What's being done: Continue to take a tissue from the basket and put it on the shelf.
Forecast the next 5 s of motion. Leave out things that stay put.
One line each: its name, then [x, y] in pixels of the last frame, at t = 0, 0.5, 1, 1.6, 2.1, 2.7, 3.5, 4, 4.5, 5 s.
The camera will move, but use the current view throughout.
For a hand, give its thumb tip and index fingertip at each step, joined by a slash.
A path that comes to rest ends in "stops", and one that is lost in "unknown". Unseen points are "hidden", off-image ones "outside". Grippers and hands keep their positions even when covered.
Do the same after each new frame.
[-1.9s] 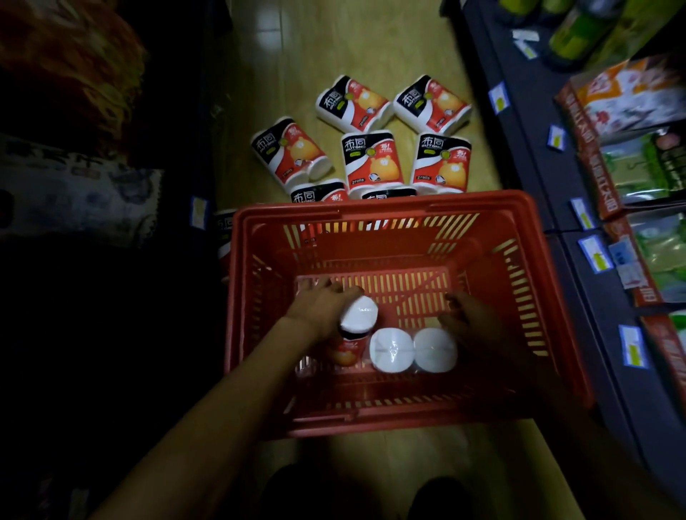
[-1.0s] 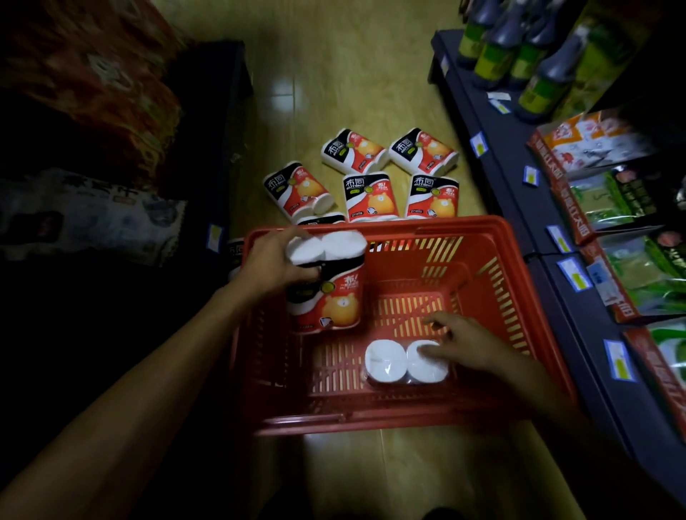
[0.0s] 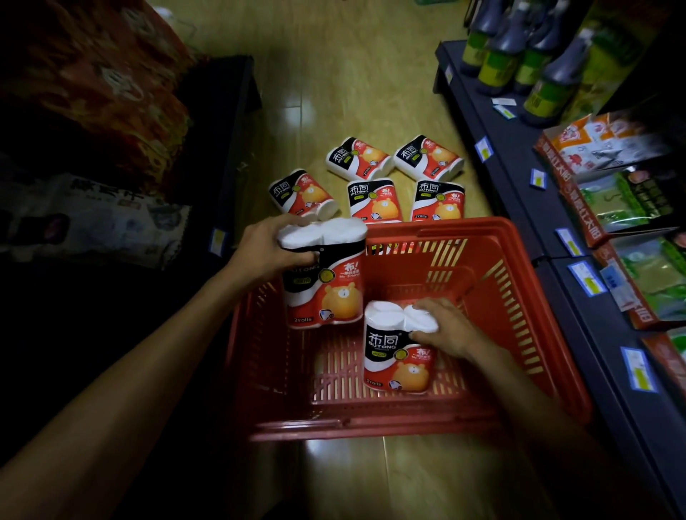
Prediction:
red and black tissue two-pack: [325, 273] [320, 266] [322, 251] outside hidden hidden hidden hidden hidden hidden
red and black tissue two-pack: [399, 347] [436, 307] [462, 244] hidden hidden hidden hidden hidden hidden hidden
left hand: [315, 257]/[307, 225] [309, 245]/[303, 214] [310, 226]/[304, 194] outside unknown
right hand: [411, 337]/[412, 307] [451, 289]/[450, 259] [487, 221]/[489, 192] outside unknown

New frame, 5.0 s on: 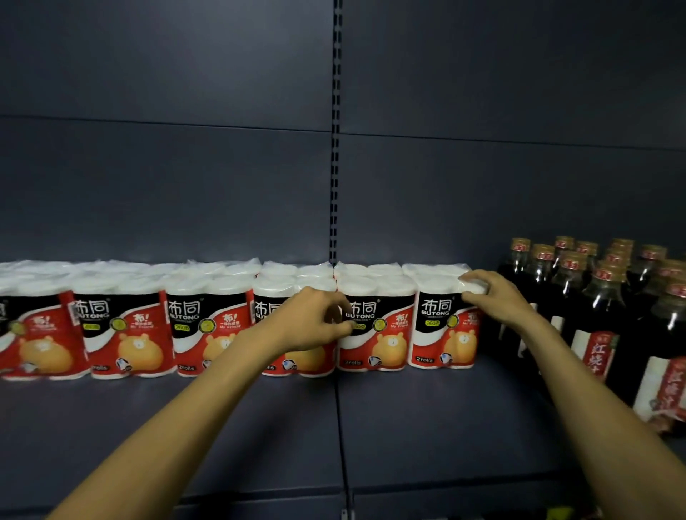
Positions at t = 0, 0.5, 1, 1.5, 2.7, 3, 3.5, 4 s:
red and black tissue two-pack: [446, 321] [446, 325] [396, 365] hidden hidden hidden hidden hidden
left hand: [354, 324]/[352, 312] [319, 341]/[317, 324] [57, 445]/[70, 407] outside unknown
right hand: [462, 299]/[459, 282] [448, 296]/[450, 266] [150, 433]/[180, 381] outside outside outside outside outside

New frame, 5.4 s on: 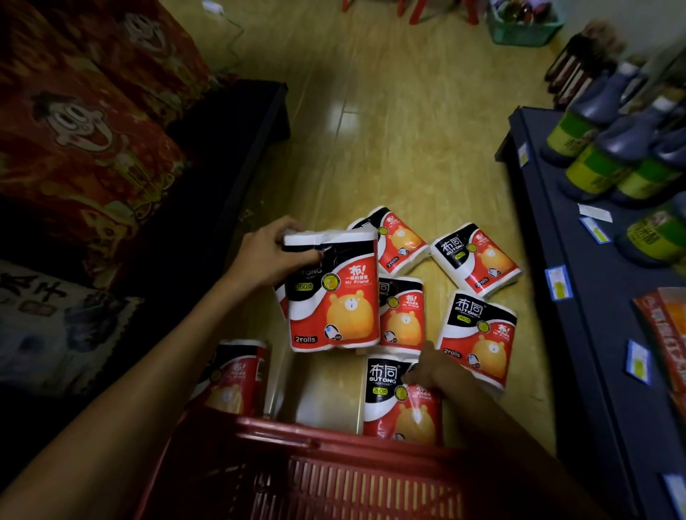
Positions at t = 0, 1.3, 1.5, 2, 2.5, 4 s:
red and black tissue two-pack: [332, 289] [324, 289] [330, 290] [335, 157] hidden hidden
red and black tissue two-pack: [402, 399] [455, 320] [461, 300] [615, 195] hidden hidden
left hand: [318, 251]/[306, 234] [307, 244]/[298, 222] [312, 244]/[303, 221] [308, 134]/[299, 99] unknown
right hand: [402, 375]/[426, 350] [477, 292]/[495, 275] [487, 277]/[504, 258] [629, 175]/[658, 149] unknown

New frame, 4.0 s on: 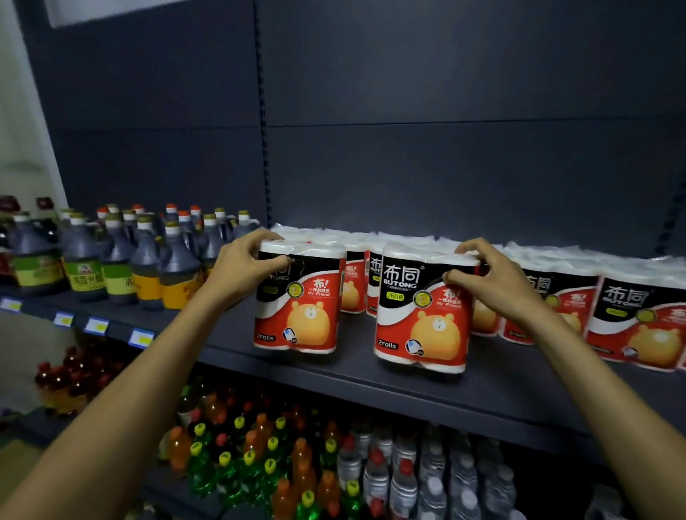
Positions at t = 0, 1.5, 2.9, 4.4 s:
red and black tissue two-pack: [299, 297] [276, 279] [268, 278] [268, 278]
red and black tissue two-pack: [424, 310] [318, 279] hidden hidden
left hand: [285, 258]/[282, 240] [257, 247]/[260, 230] outside outside
right hand: [444, 273]/[454, 254] [332, 265]/[346, 250] outside/[105, 482] outside

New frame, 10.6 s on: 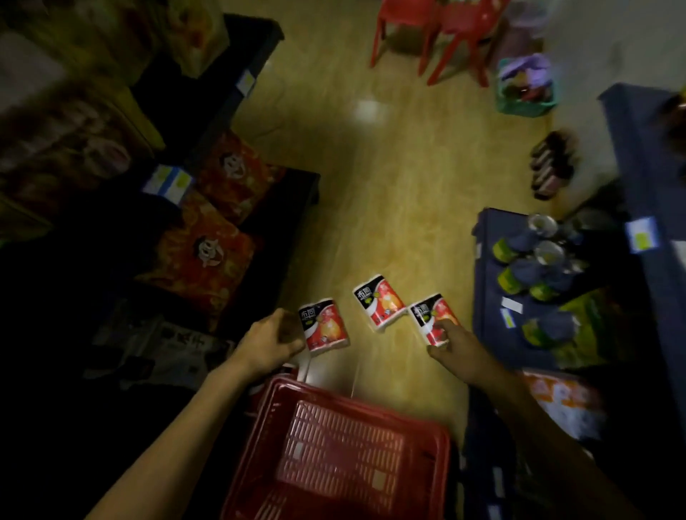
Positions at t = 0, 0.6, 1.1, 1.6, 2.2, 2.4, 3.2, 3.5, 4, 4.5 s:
red and black tissue two-pack: [324, 326] [324, 325] [322, 315] [321, 305] [323, 291] [317, 255] hidden hidden hidden hidden
red and black tissue two-pack: [379, 301] [379, 301] [379, 301] [379, 306] [395, 283] [424, 252] hidden hidden hidden hidden
left hand: [301, 343]/[293, 320] [325, 318]/[310, 306] [320, 306]/[309, 291] [316, 297]/[306, 282] [314, 282]/[304, 263] [304, 244]/[291, 212] unknown
right hand: [427, 352]/[433, 330] [384, 309]/[384, 296] [389, 297]/[394, 286] [372, 294]/[381, 275] [400, 272]/[411, 256] [436, 237]/[457, 213] unknown

